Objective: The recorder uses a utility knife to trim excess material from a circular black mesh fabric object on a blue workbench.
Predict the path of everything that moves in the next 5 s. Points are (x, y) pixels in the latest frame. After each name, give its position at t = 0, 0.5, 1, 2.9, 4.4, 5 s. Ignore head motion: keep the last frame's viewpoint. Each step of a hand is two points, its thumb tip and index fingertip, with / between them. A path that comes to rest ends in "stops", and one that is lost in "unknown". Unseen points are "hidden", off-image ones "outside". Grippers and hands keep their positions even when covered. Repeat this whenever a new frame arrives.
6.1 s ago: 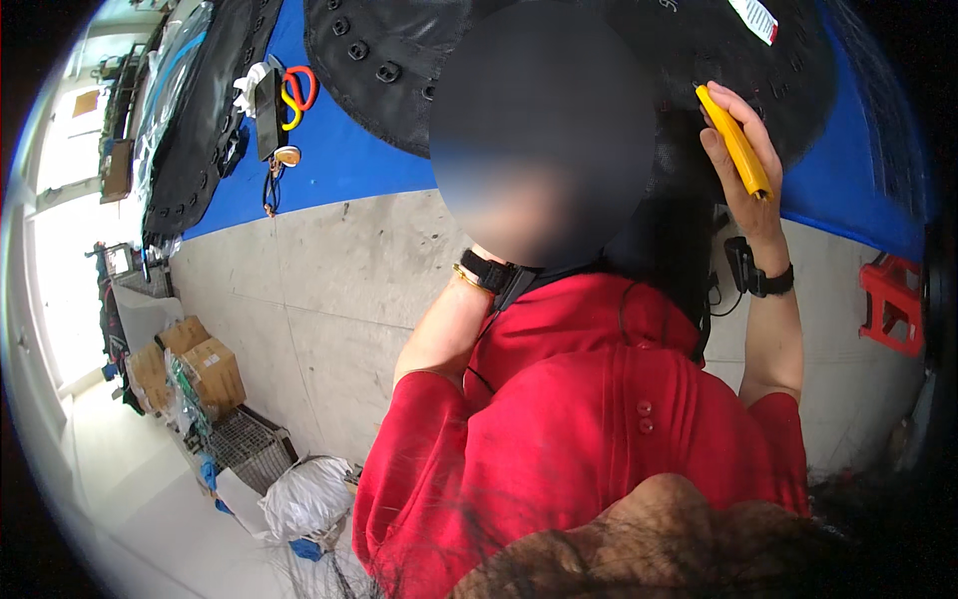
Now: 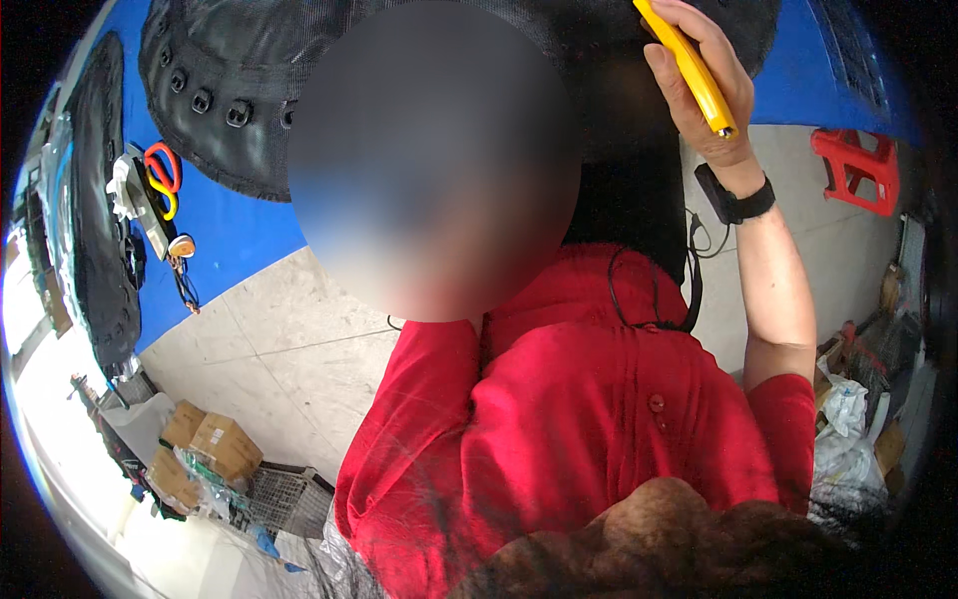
yellow utility knife: (689, 63) (686, 62) (682, 58) (687, 59) (644, 59) (633, 63)
right hand: (652, 45)/(666, 11) (651, 44)/(664, 9) (645, 44)/(661, 8) (652, 46)/(666, 9) (605, 54)/(631, 12) (600, 55)/(626, 14)

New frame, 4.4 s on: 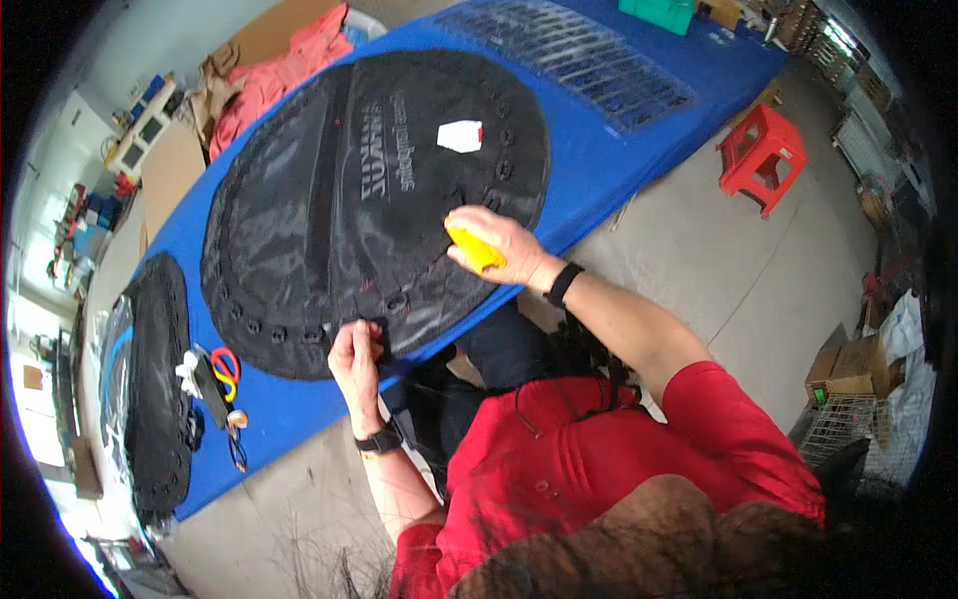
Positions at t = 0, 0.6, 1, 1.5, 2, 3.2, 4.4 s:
yellow utility knife: (474, 247) (469, 253) (467, 255) (467, 256) (463, 258) (461, 277) (466, 268)
left hand: (360, 323)/(373, 330) (357, 326)/(370, 332) (356, 327)/(368, 334) (353, 328)/(367, 336) (350, 329)/(365, 338) (339, 352)/(351, 364) (340, 330)/(353, 346)
right hand: (455, 258)/(452, 226) (450, 260)/(450, 229) (448, 263)/(448, 233) (449, 264)/(448, 233) (446, 266)/(445, 235) (455, 288)/(441, 252) (452, 281)/(442, 245)

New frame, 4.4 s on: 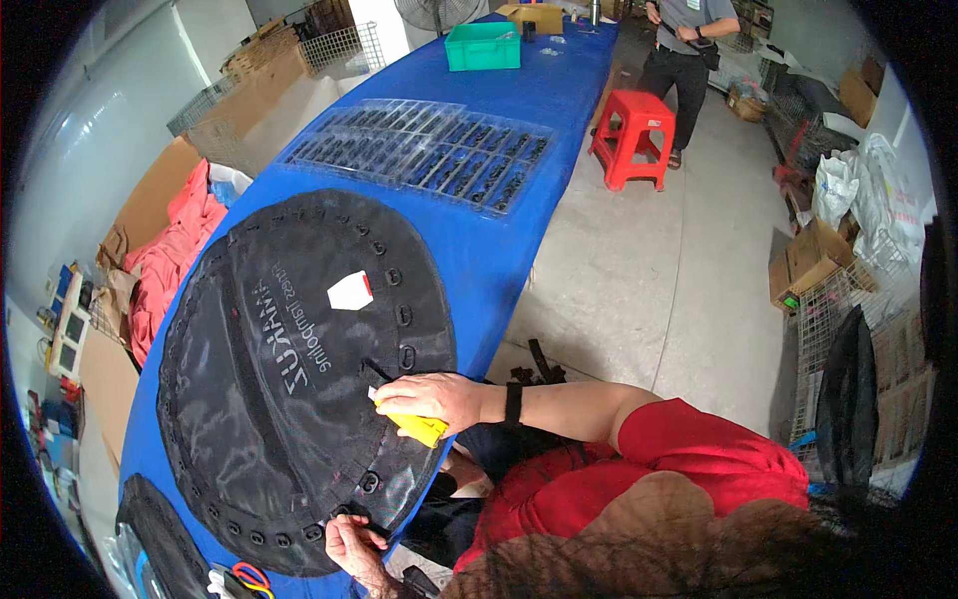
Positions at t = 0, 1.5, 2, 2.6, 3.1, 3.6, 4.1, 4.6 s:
yellow utility knife: (415, 422) (418, 422) (417, 363) (430, 315) (420, 335) stops
left hand: (334, 515)/(353, 522) (352, 517)/(363, 522) (406, 499)/(398, 493) (334, 521)/(337, 523) stops
right hand: (408, 438)/(382, 412) (408, 437)/(385, 411) (391, 372)/(381, 375) (410, 314)/(400, 321) (396, 344)/(391, 345) stops

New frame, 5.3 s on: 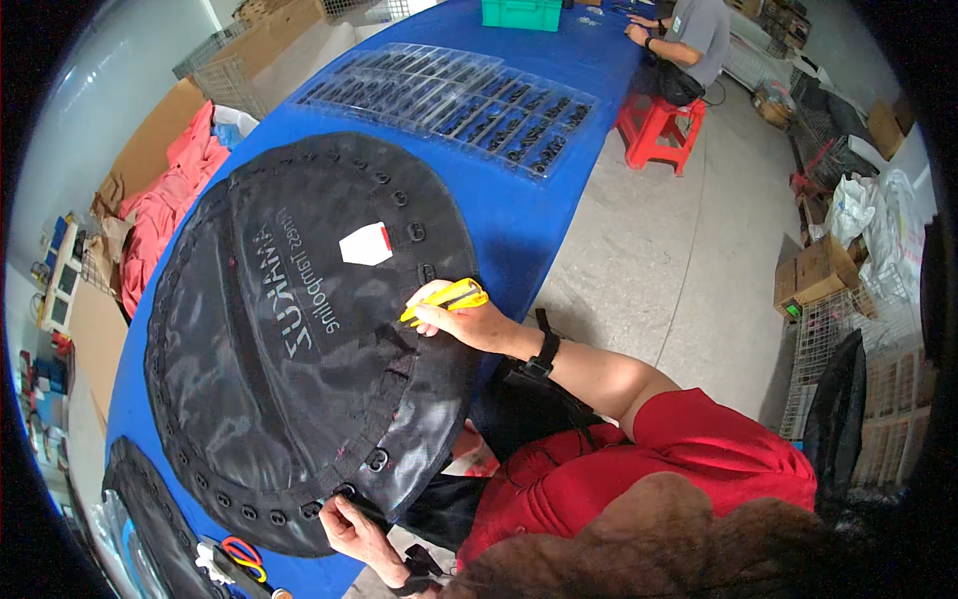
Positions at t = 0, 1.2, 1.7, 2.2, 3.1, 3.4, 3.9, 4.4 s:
left hand: (337, 498)/(341, 501) (404, 496)/(402, 491) (552, 593)/(545, 574) outside outside outside outside outside
right hand: (417, 309)/(410, 311) (412, 302)/(406, 305) (424, 299)/(416, 299) (438, 289)/(429, 289) (435, 291)/(426, 289) stops

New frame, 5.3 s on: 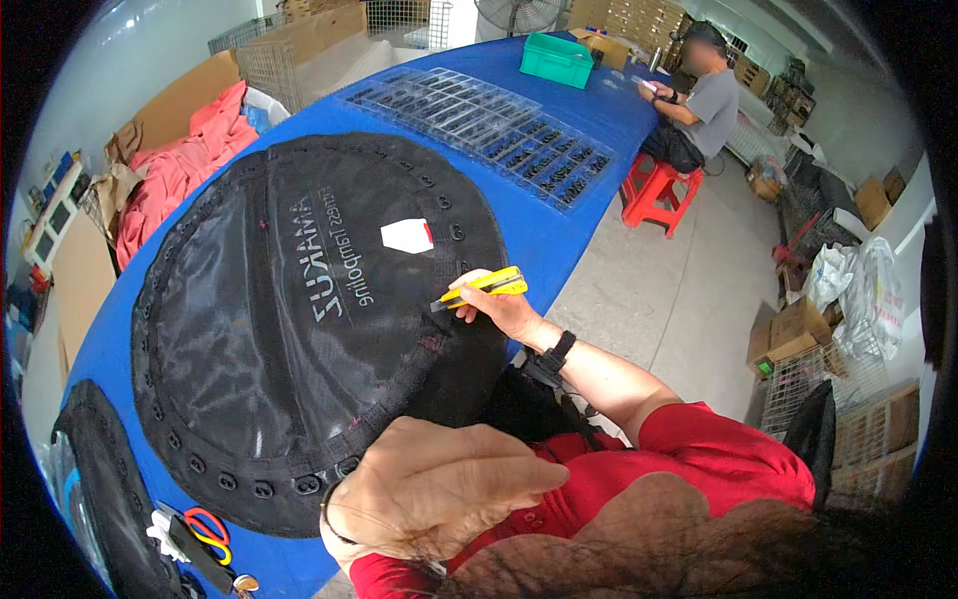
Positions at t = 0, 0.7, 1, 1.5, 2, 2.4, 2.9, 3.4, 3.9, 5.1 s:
yellow utility knife: (482, 288) (484, 286) (484, 287) (487, 285) (486, 288) (483, 286) (484, 287) (473, 292) (465, 301) (483, 289)
left hand: (533, 504)/(560, 468) (579, 495)/(647, 456) (581, 509)/(656, 474) (574, 506)/(658, 487) (579, 522)/(652, 517) (592, 528)/(638, 521) (579, 514)/(567, 496) (445, 442)/(427, 446) (349, 450)/(346, 460) (438, 390)/(399, 357)
right hand: (464, 289)/(453, 288) (468, 285)/(456, 285) (466, 288)/(455, 287) (474, 283)/(462, 283) (470, 288)/(459, 286) (463, 288)/(455, 287) (457, 291)/(447, 290) (446, 302)/(439, 297) (438, 312)/(435, 306) (460, 295)/(449, 289)

